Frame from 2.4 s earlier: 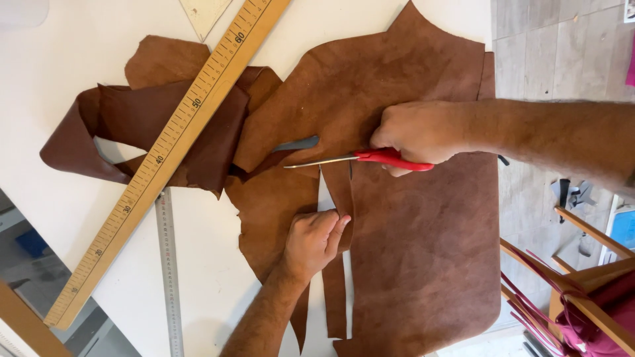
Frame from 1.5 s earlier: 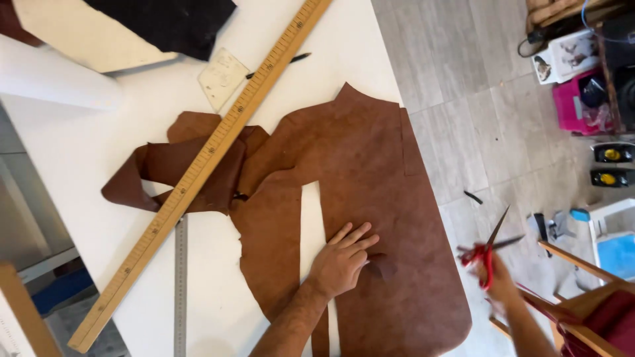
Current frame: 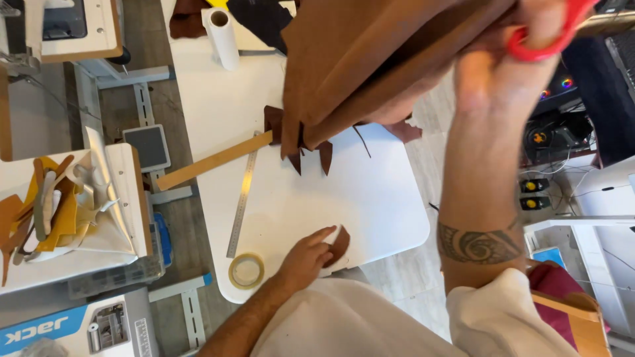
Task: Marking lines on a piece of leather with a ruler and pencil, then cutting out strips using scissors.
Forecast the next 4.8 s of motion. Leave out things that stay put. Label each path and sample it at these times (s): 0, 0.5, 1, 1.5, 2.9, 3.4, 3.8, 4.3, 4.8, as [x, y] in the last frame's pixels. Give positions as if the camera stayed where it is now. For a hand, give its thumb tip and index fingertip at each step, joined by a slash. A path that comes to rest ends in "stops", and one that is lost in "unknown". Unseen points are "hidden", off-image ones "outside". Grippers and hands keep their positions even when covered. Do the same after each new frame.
red-handled scissors: hidden [397, 197] [383, 227] [466, 248] hidden hidden hidden hidden hidden
long brown leather strip: [338, 246] [271, 201] [347, 156] [516, 242] outside outside outside outside outside
left hand: [330, 251]/[323, 253] [266, 198]/[276, 206] [348, 165]/[349, 141] [506, 180]/[529, 176] outside outside outside outside outside

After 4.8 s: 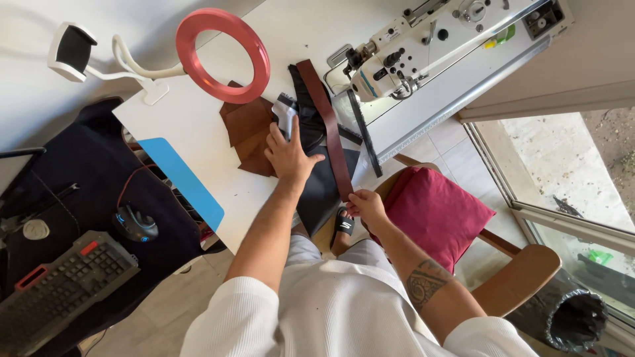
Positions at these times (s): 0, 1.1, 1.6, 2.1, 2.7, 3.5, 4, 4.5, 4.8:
long brown leather strip: [329, 131] [311, 131] [311, 131] [311, 131] [320, 131] [302, 168] [325, 140] [309, 154] hidden
black and silver fabric bag piece with rounded leather end: [317, 159] [234, 125] [271, 143] [272, 148] [255, 146] [243, 139] [237, 148] stops
left hand: [320, 155]/[289, 119] [173, 133]/[169, 129] [225, 178]/[206, 175] [317, 201]/[323, 181] [271, 169]/[276, 171] [285, 148]/[305, 159] [313, 84]/[318, 84] [294, 261]/[290, 250] outside
right hand: [350, 195]/[349, 196] [360, 177]/[364, 184] [347, 179]/[370, 171] [334, 155]/[347, 141] [341, 118]/[339, 114] [309, 163]/[306, 155] [349, 185]/[347, 184] [354, 236]/[355, 226] [338, 244]/[337, 235]

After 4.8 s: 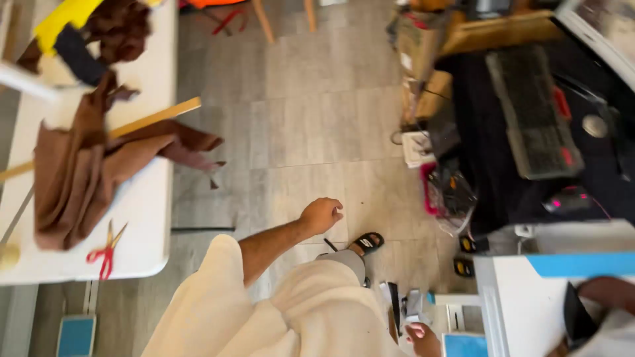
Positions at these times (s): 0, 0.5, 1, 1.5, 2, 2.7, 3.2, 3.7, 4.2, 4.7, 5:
dark brown leather panel: hidden hidden hidden hidden [111, 41] outside outside [111, 69] [97, 63] [99, 58] [69, 39]
left hand: [341, 216]/[341, 210] [250, 215]/[250, 213] [190, 146]/[174, 129] [186, 107]/[174, 98] [139, 6]/[123, 9] outside [67, 2]/outside [109, 96]/[86, 99] [134, 75]/[127, 77] [155, 72]/[135, 70] [129, 67]/[131, 68]
right hand: [406, 324]/[409, 324] [341, 226]/[345, 224] [310, 170]/[314, 170] [291, 70]/[296, 73] [247, 15]/[252, 18] outside outside outside/[186, 2] outside outside outside

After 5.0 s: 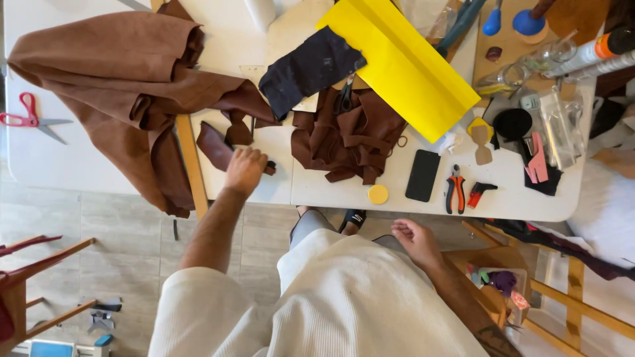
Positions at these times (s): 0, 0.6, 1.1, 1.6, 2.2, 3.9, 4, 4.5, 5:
dark brown leather panel: [226, 152] [287, 154] [331, 167] stops
black-handled scissors: [345, 95] [345, 95] [345, 95] [345, 95] [345, 95] [350, 221] [363, 247] [486, 303] [516, 313]
left hand: [266, 162]/[264, 164] [307, 175]/[308, 158] [342, 190]/[325, 178] [339, 202]/[323, 192] [325, 226]/[313, 227] [326, 148]/[324, 144] [364, 140]/[362, 134] outside outside
right hand: [393, 231]/[393, 221] [386, 230]/[387, 224] [402, 270]/[398, 267] [412, 259]/[413, 254] [445, 219]/[451, 212] [360, 234]/[357, 226] [370, 254]/[368, 247] [492, 313]/[487, 309] [517, 329]/[509, 307]

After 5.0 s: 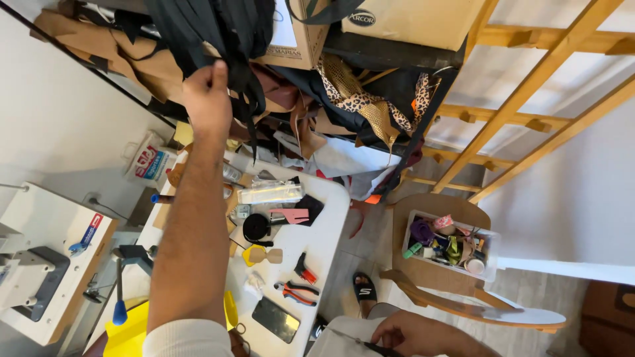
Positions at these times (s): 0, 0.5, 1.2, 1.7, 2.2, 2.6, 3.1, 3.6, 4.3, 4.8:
black-handled scissors: [375, 347] [364, 353] outside outside [386, 348] [366, 343] outside [319, 345] [293, 328] [288, 326]
long black zipper tape: [218, 55] [179, 49] [7, 87] [189, 92] [238, 84] [204, 154] [99, 262] [156, 320] [218, 292] [240, 309]
left hand: [218, 62]/[220, 90] [147, 51]/[144, 44] outside [209, 125]/[207, 127] [269, 107]/[258, 107] [219, 193]/[219, 199] [43, 327]/[48, 312] outside outside outside
right hand: [392, 354]/[373, 346] outside/[363, 351] outside outside [389, 356]/[377, 343] [382, 342]/[362, 339] outside/[344, 356] outside/[332, 350] [307, 344]/[300, 322] [301, 342]/[296, 317]

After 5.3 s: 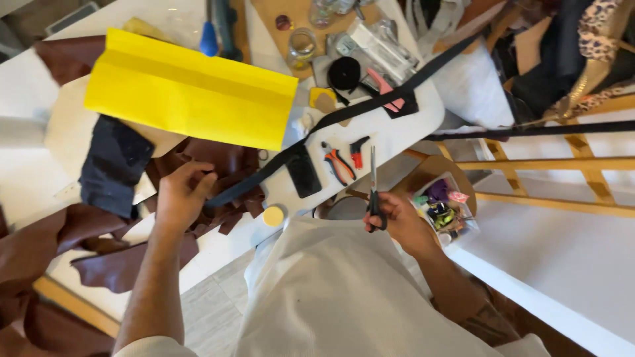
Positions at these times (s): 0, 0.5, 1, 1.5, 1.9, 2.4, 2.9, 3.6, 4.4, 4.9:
black-handled scissors: [374, 196] [431, 177] [446, 147] [391, 172] [356, 172] [318, 182] [318, 164] [306, 208] [264, 195] [266, 191]
long black zipper tape: [313, 131] [420, 67] [396, 90] [333, 100] [322, 101] [302, 118] [285, 134] [163, 152] [268, 134] [247, 146]
left hand: [217, 176]/[214, 168] [434, 68]/[433, 30] [384, 109]/[382, 112] [302, 130]/[299, 131] [284, 136]/[285, 138] [267, 149]/[267, 153] [234, 170]/[237, 169] [76, 209]/[55, 192] [224, 164]/[219, 164] [206, 175]/[208, 175]
right hand: [368, 219]/[369, 196] [419, 202]/[421, 177] [440, 165]/[440, 155] [391, 191]/[382, 171] [348, 194]/[346, 179] [314, 208]/[310, 191] [316, 191]/[306, 169] [309, 229]/[298, 213] [260, 218]/[259, 207] [265, 213]/[256, 197]

